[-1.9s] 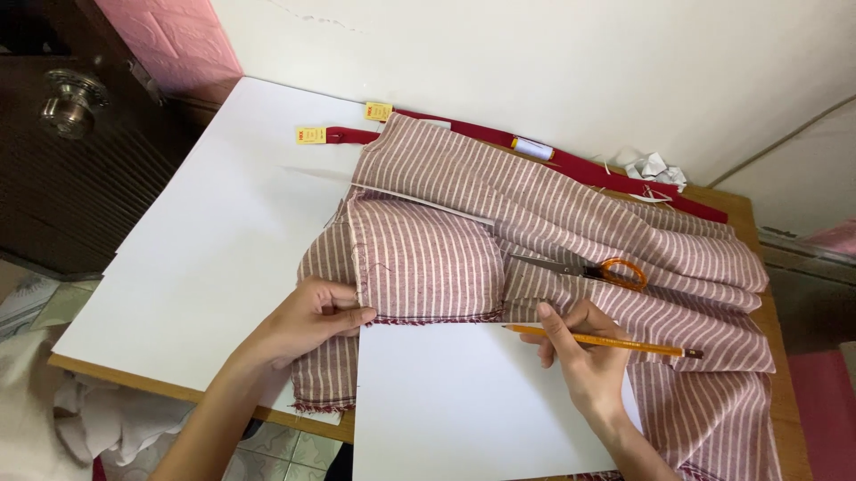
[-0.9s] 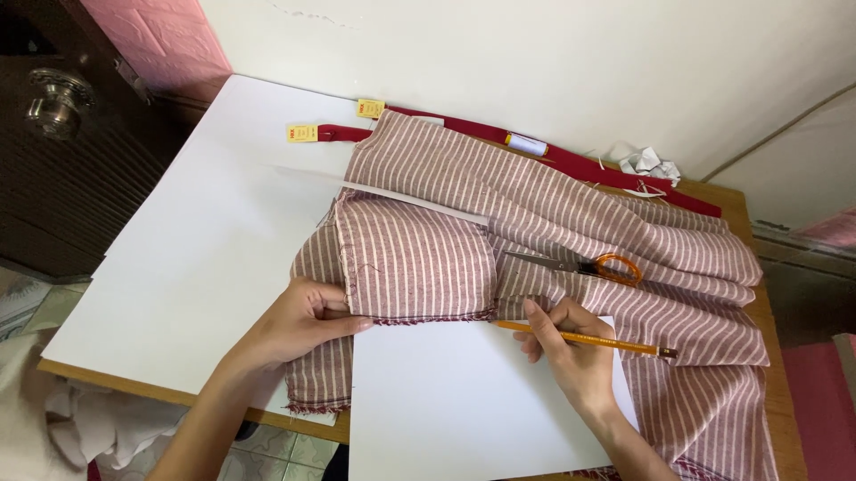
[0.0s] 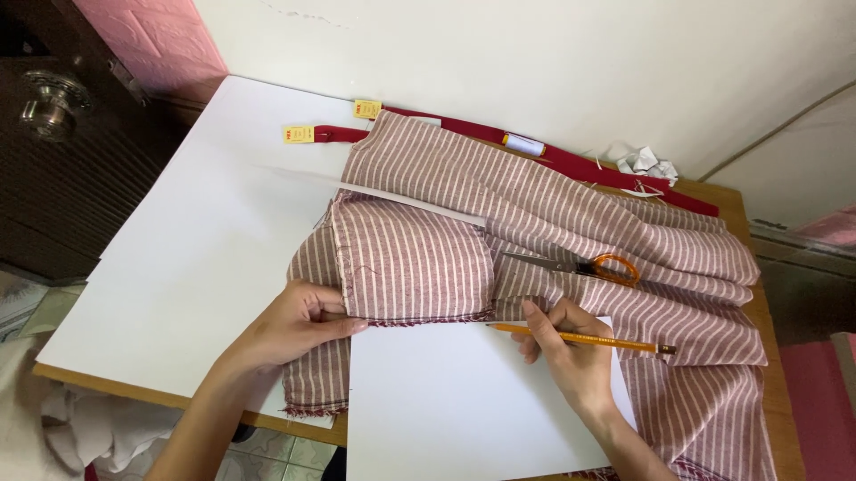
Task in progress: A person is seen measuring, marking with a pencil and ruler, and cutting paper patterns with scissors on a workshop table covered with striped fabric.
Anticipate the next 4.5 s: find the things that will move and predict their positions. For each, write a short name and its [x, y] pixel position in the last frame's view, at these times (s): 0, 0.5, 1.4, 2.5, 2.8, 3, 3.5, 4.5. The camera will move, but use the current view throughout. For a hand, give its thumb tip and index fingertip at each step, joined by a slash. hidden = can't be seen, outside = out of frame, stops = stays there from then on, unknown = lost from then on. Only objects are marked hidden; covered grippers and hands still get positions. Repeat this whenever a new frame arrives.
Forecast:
orange pencil: [580, 338] [583, 338] [582, 336] [667, 226] [602, 160] [574, 252] [678, 309] [571, 309]
white rectangular paper sheet: [484, 402] [486, 402] [486, 402] [491, 398] [491, 398] [491, 398] [582, 384] [517, 379]
small striped fabric piece with frayed edge: [409, 263] [410, 263] [410, 262] [415, 274] [375, 285] [339, 297] [333, 302] [327, 296]
left hand: [365, 331]/[365, 334] [365, 329]/[340, 341] [364, 328]/[340, 333] [364, 280]/[340, 252] [313, 280]/[306, 258] [275, 290]/[277, 277] [266, 288]/[258, 263] [425, 343]/[392, 316]
right hand: [526, 307]/[542, 343] [528, 306]/[541, 343] [533, 306]/[543, 341] [646, 211]/[650, 192] [618, 182]/[633, 185] [586, 273]/[549, 248] [687, 323]/[661, 308] [568, 325]/[561, 310]

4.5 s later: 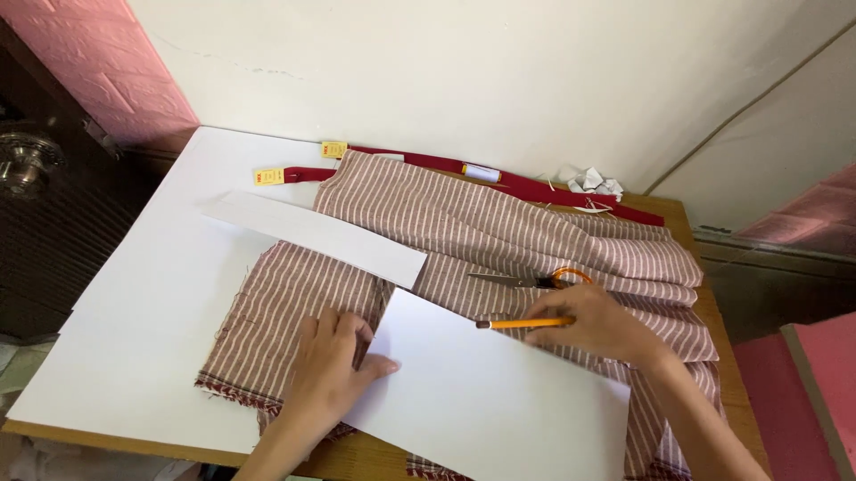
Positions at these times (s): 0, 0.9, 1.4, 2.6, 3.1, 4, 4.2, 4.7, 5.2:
orange pencil: [532, 322] [564, 314] [646, 310] [500, 372] [513, 387] [519, 386] [524, 382] [527, 393] [523, 387]
white rectangular paper sheet: [488, 394] [413, 382] [495, 326] [502, 343] stops
translucent purple ruler: hidden [519, 300] [613, 271] [495, 333] [501, 338] stops
left hand: [398, 367]/[365, 343] [298, 355]/[295, 367] [386, 324]/[370, 312] [478, 458]/[495, 394] [478, 460]/[496, 391] [477, 456]/[474, 421] [477, 459]/[492, 396] [477, 463]/[494, 381] [478, 457]/[492, 387]
right hand: [530, 337]/[524, 324] [563, 327]/[558, 315] [645, 340]/[646, 284] [517, 354]/[500, 329] [520, 368]/[514, 340] [527, 364]/[518, 338] [526, 365]/[529, 338] [524, 364]/[529, 339] [530, 359]/[528, 336]

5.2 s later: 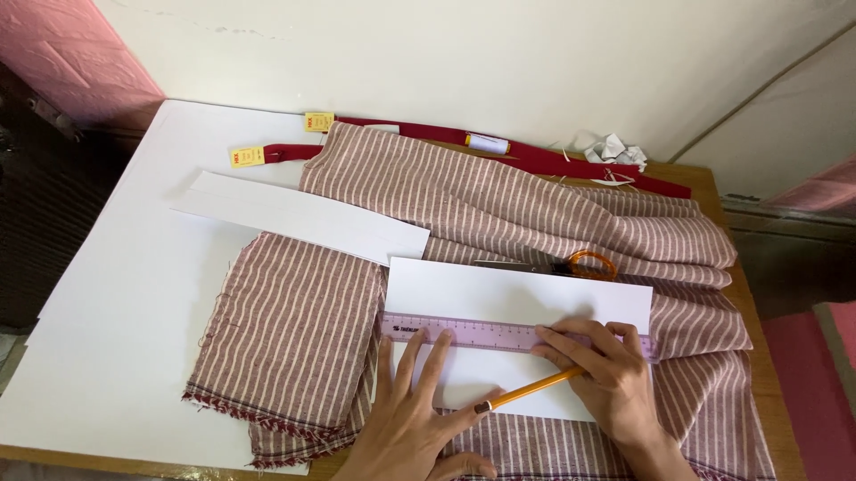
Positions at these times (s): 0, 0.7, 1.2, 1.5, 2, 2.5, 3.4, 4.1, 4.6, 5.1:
orange pencil: [538, 385] [540, 390] [542, 392] [540, 390] [543, 393] [542, 392] [653, 307] [459, 342] [455, 348] [502, 340]
left hand: [491, 472]/[505, 391] [490, 474]/[506, 384] [492, 471]/[501, 375] [497, 452]/[482, 350] [499, 448]/[469, 342] [501, 447]/[469, 340] stops
right hand: [544, 354]/[543, 330] [545, 353]/[543, 331] [544, 356]/[543, 329] [542, 354]/[542, 329] [540, 353]/[541, 330] [541, 354]/[542, 331] [621, 270]/[587, 282] [441, 316]/[414, 318] [432, 324]/[410, 324] [480, 309]/[455, 321]

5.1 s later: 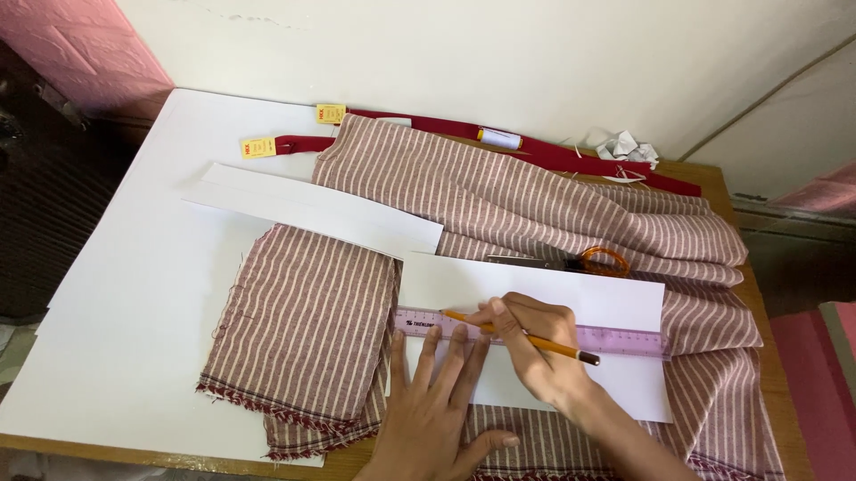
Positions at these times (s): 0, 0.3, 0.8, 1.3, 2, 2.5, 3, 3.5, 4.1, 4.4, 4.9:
orange pencil: [518, 335] [558, 341] [612, 353] [628, 356] [635, 340] [615, 340] [615, 340] [618, 340] [634, 308] stops
translucent purple ruler: [531, 334] [532, 333] [533, 334] [533, 334] [519, 379] [538, 376] [555, 375] [525, 377] [521, 374] stops
left hand: [516, 438]/[482, 336] [517, 437]/[486, 334] [516, 436]/[486, 335] [515, 436]/[486, 336] [510, 428]/[486, 366] [529, 365]/[490, 290] [564, 376]/[517, 270] [531, 399]/[531, 280] [525, 398]/[529, 283] stops
right hand: [497, 304]/[470, 316] [537, 308]/[505, 323] [597, 318]/[559, 322] [613, 321]/[574, 325] [603, 340]/[600, 316] [571, 360]/[585, 328] [568, 360]/[582, 323] [571, 357]/[583, 319] [622, 266]/[588, 285] [625, 268]/[594, 293] [626, 271]/[585, 287]

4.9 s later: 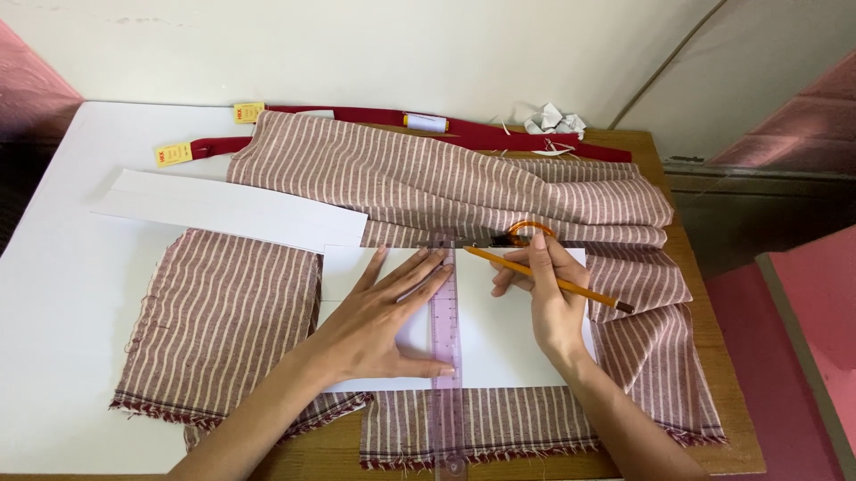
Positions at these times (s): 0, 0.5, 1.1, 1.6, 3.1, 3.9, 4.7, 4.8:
orange pencil: [548, 278] [539, 280] [531, 284] [531, 284] [539, 288] [527, 291] [544, 299] [545, 301]
right hand: [537, 240]/[505, 261] [515, 244]/[498, 268] [505, 244]/[488, 270] [508, 245]/[490, 269] [521, 244]/[493, 264] [503, 251]/[485, 272] [518, 254]/[491, 293] [519, 256]/[492, 295]

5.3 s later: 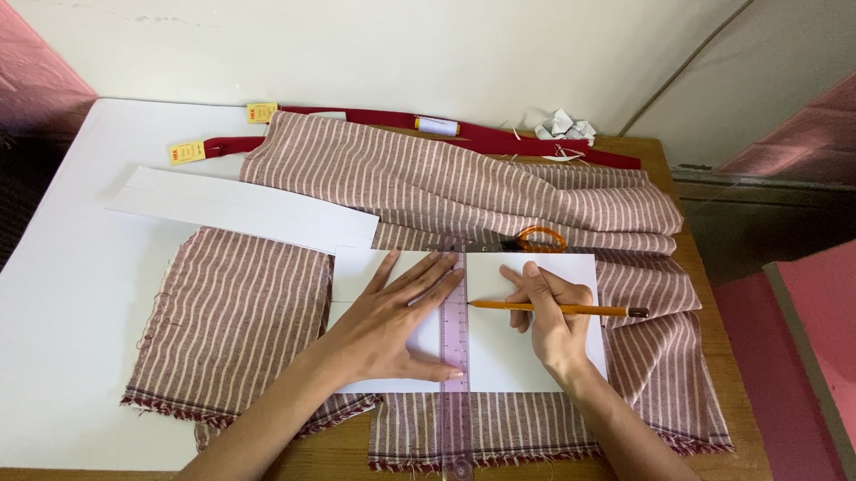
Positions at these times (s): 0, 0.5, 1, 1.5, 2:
orange pencil: [556, 309] [588, 279] [555, 244] [433, 227] [376, 212]
translucent purple ruler: [455, 357] [443, 374] [425, 395] [374, 393] [330, 366]
left hand: [460, 388]/[457, 272] [435, 429]/[467, 329] [426, 401]/[424, 387] [344, 410]/[360, 360] [294, 382]/[309, 333]
right hand: [528, 262]/[503, 303] [596, 241]/[554, 264] [547, 222]/[519, 234] [406, 235]/[415, 229] [497, 227]/[490, 221]

